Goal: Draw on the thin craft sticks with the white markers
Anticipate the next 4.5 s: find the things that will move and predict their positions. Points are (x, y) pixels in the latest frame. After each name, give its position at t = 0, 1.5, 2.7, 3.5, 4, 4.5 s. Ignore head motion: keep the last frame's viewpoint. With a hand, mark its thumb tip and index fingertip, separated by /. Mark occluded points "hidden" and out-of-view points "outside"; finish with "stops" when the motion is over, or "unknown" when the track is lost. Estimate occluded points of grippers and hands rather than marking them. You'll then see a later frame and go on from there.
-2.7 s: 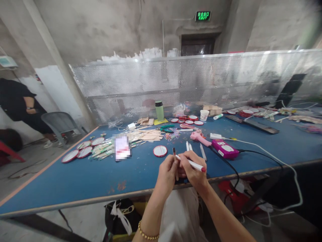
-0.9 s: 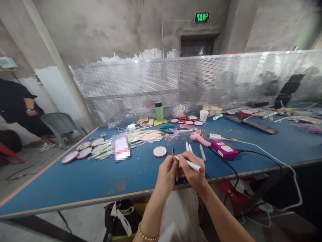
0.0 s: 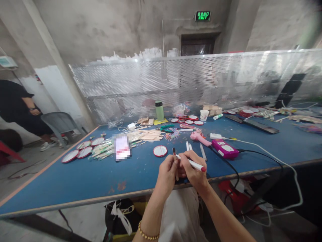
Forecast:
white marker with red end: (191, 163) (191, 162) (193, 161) (192, 154) (193, 155) (190, 158)
left hand: (183, 158)/(178, 165) (183, 158)/(178, 165) (182, 157)/(179, 162) (180, 162)/(178, 159) (180, 158)/(176, 159) (181, 158)/(178, 160)
right hand: (182, 155)/(180, 162) (182, 155)/(180, 162) (183, 153)/(179, 153) (185, 151)/(181, 150) (186, 151)/(184, 151) (184, 153)/(183, 156)

